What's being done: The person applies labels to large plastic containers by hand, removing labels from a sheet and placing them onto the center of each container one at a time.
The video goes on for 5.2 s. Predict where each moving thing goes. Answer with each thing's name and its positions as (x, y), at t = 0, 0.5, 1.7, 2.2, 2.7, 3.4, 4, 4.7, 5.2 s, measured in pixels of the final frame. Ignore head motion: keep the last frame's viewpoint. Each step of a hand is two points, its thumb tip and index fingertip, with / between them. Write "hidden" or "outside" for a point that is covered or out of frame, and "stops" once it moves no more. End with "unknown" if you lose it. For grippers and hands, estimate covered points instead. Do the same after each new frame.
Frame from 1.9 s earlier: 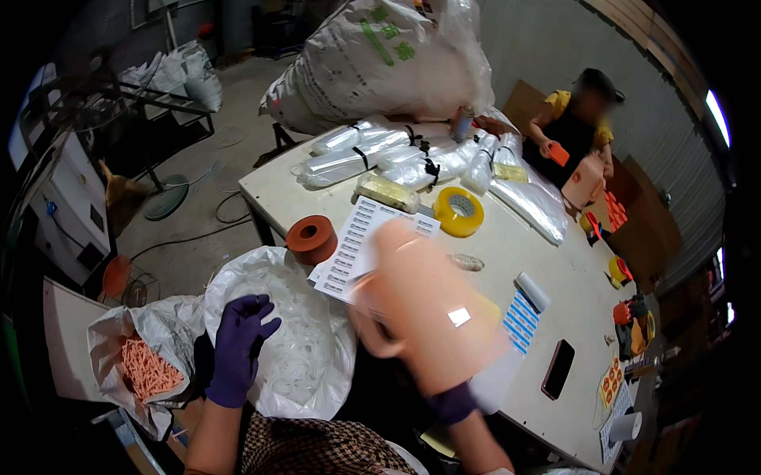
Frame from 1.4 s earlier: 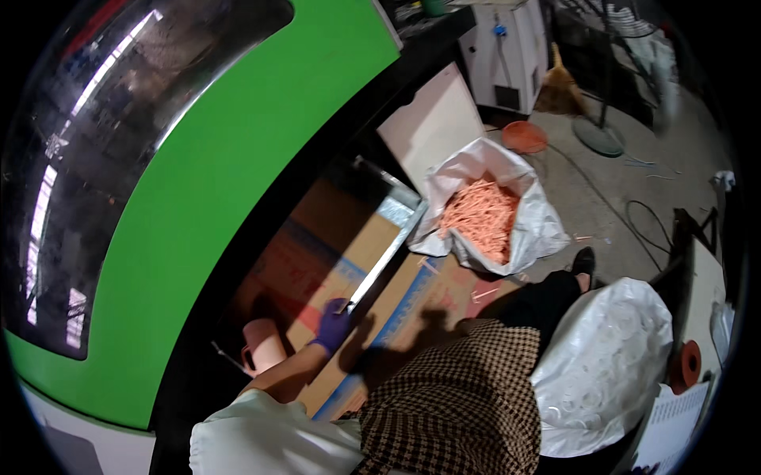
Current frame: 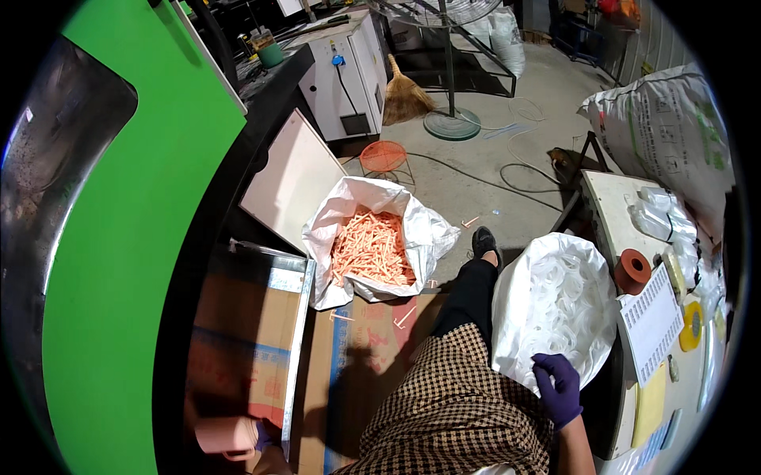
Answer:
peach plastic jug with handle: (226, 436) (475, 287) (496, 212) (506, 208) (505, 219) (503, 218) (501, 218) (484, 214) (509, 265)
thin peach plastic scrap sticks: (404, 317) (404, 317) hidden (348, 322) (337, 364) (360, 367) (381, 370) (327, 281) hidden
left hand: (255, 414)/(263, 410) (412, 373)/(417, 323) (408, 332)/(403, 329) (352, 327)/(351, 319) (350, 357)/(347, 360) (368, 384)/(361, 381) (380, 380)/(373, 374) (329, 280)/(329, 271) (437, 258)/(414, 224)
right hand: (539, 371)/(537, 361) (506, 307)/(526, 255) (540, 240)/(532, 237) (536, 252)/(542, 231) (537, 261)/(537, 234) (536, 246)/(538, 235) (541, 236)/(533, 233) (519, 223)/(510, 222) (513, 321)/(510, 303)

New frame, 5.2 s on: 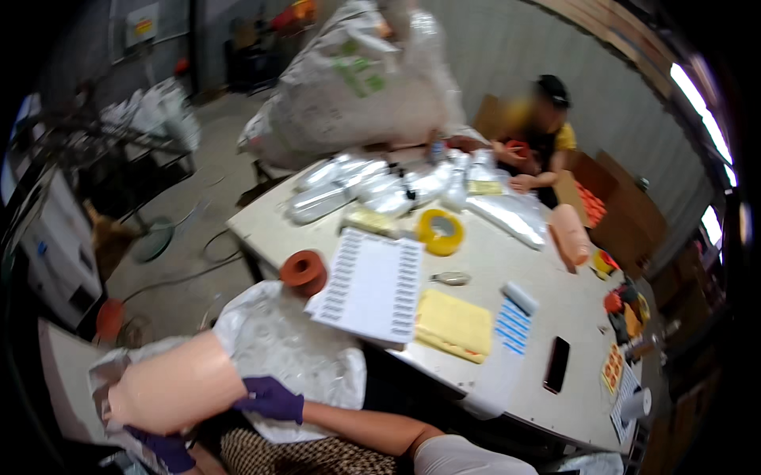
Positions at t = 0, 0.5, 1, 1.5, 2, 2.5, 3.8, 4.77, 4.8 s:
peach plastic jug with handle: (176, 385) (179, 435) (148, 408) (122, 402) hidden hidden (170, 440) (186, 422) (189, 422)
translucent white plastic ring: hidden hidden hidden hidden hidden (294, 376) (214, 439) hidden hidden
left hand: (167, 393)/(140, 378) (193, 452)/(148, 413) (230, 463)/(187, 433) (118, 410)/(62, 392) (200, 440)/(184, 420) (217, 452)/(176, 419) (210, 453)/(145, 402) (261, 448)/(229, 399) (264, 450)/(235, 401)
right hand: (237, 403)/(229, 391) (235, 464)/(211, 448) (226, 462)/(221, 456) (240, 418)/(241, 414) (299, 402)/(300, 399) (294, 397)/(296, 393) (226, 459)/(208, 443) (242, 447)/(234, 440) (246, 449)/(238, 442)

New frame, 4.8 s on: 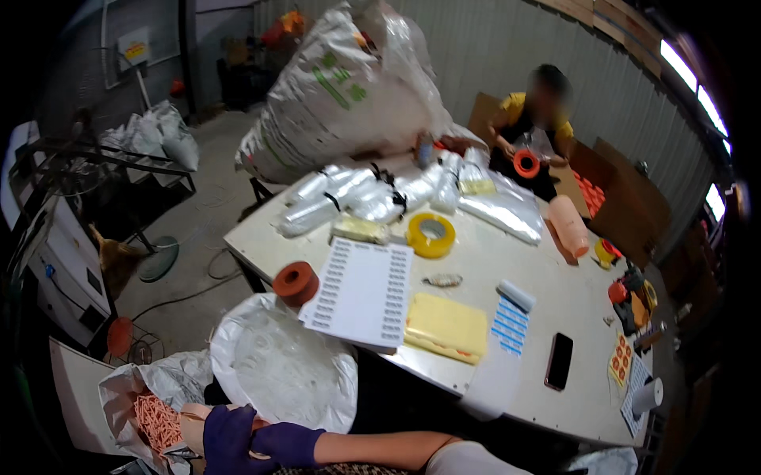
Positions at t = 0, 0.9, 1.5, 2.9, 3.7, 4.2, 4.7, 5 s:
peach plastic jug with handle: (208, 429) (291, 396) (294, 394) (237, 381) (287, 430) (306, 424) (301, 420) (297, 424)
small black logo label: hidden hidden hidden hidden (395, 260) (353, 324) (296, 405) (284, 407)
left hand: (277, 450)/(248, 406) (312, 463)/(334, 455) (313, 455)/(333, 448) (227, 420)/(208, 389) (244, 374)/(253, 363) (268, 368)/(264, 354) (268, 368)/(267, 357) (270, 381)/(257, 359)
right hand: (262, 452)/(254, 446) (504, 350)/(510, 343) (507, 336)/(512, 335) (399, 414)/(393, 403) (409, 269)/(402, 256) (408, 239)/(407, 235) (315, 420)/(298, 405) (302, 424)/(285, 410)

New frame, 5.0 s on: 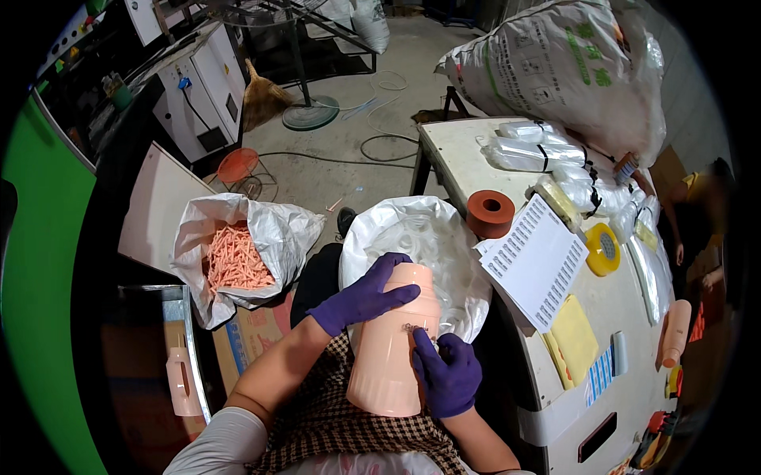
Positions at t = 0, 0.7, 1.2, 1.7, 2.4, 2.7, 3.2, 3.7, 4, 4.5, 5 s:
peach plastic jug with handle: (394, 342) (370, 338) (376, 342) (404, 338) (435, 325) (435, 325) (435, 325) (435, 325) (435, 325) (435, 325) (419, 315)
yellow sticker backing sheet: (572, 341) (566, 334) (596, 402) (628, 460) stops
orange flower sticker: hidden hidden (575, 365) (575, 365) (572, 363) (563, 355) (472, 342) (434, 350) (439, 352) (431, 354) (393, 322)
small black logo label: (415, 329) (390, 329) (402, 335) hidden hidden hidden hidden hidden hidden hidden hidden
left hand: (415, 293)/(407, 261) (364, 259)/(381, 256) (377, 265)/(390, 263) (408, 272)/(420, 243) (538, 377)/(564, 351) (531, 377)/(561, 348) (513, 420)/(518, 416) (485, 454)/(494, 452) (504, 448)/(505, 447) (490, 442)/(490, 437) (460, 443)/(457, 442)
right hand: (418, 353)/(418, 334) (568, 345)/(594, 328) (601, 419)/(613, 408) (569, 350)/(580, 341) (572, 355)/(576, 350) (573, 346)/(579, 332) (484, 367)/(481, 352) (455, 371)/(437, 356) (458, 373)/(440, 356) (569, 354)/(583, 329) (428, 372)/(410, 328)

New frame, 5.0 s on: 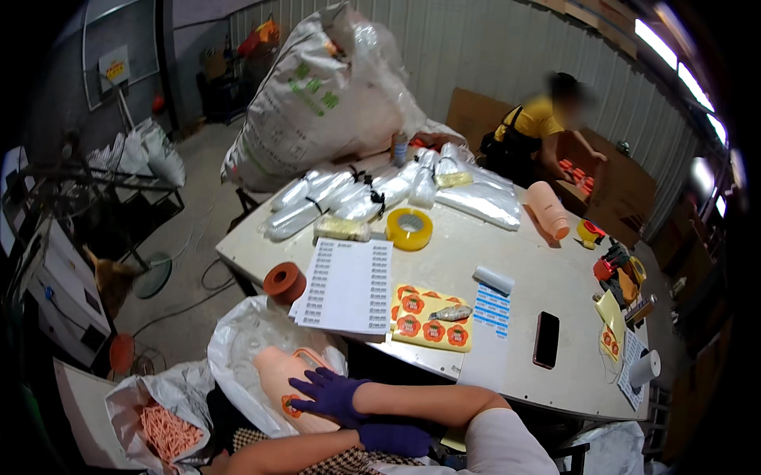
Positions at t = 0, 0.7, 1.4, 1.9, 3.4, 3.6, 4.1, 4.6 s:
peach plastic jug with handle: (297, 387) (489, 204) (474, 219) stops
left hand: (423, 447)/(421, 448) (253, 464)/(256, 461) (273, 451)/(277, 447) (285, 444)/(291, 439) (283, 444)/(288, 438) (284, 443)/(289, 437) (288, 443)/(291, 437) (289, 440)/(294, 435)
right hand: (338, 421)/(294, 401) (501, 258)/(534, 244) (378, 431)/(378, 426) (425, 439)/(421, 435) (444, 431)/(446, 425) (444, 430)/(447, 425) (444, 426)/(447, 422) (516, 394)/(520, 388)

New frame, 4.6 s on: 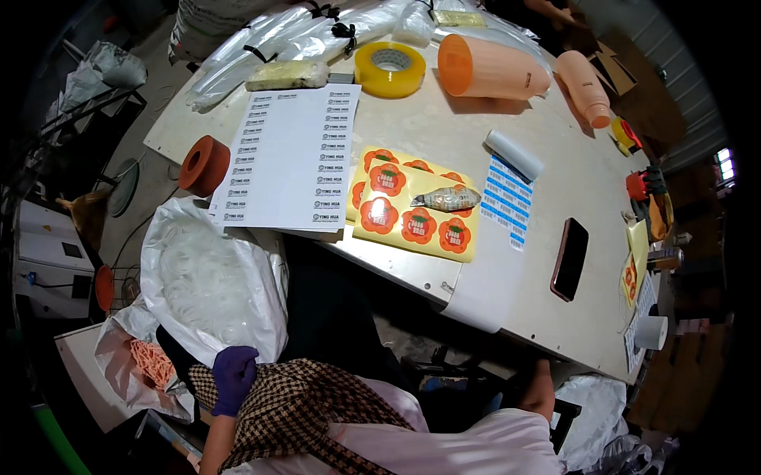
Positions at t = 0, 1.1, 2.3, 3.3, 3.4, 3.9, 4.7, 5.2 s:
peach plastic jug with handle: hidden (202, 471) (202, 471) (202, 471) (202, 471) (202, 471) (197, 376) (185, 387)
left hand: (252, 360)/(255, 355) (263, 358)/(264, 349) (263, 360)/(264, 349) (222, 369)/(219, 358) (212, 399)/(205, 391) (232, 467)/(238, 466) (184, 400)/(148, 384) (198, 403)/(159, 391)
right hand: (518, 309)/(523, 302) (482, 315)/(489, 314) (410, 336)/(410, 324) (470, 194)/(467, 167) unknown

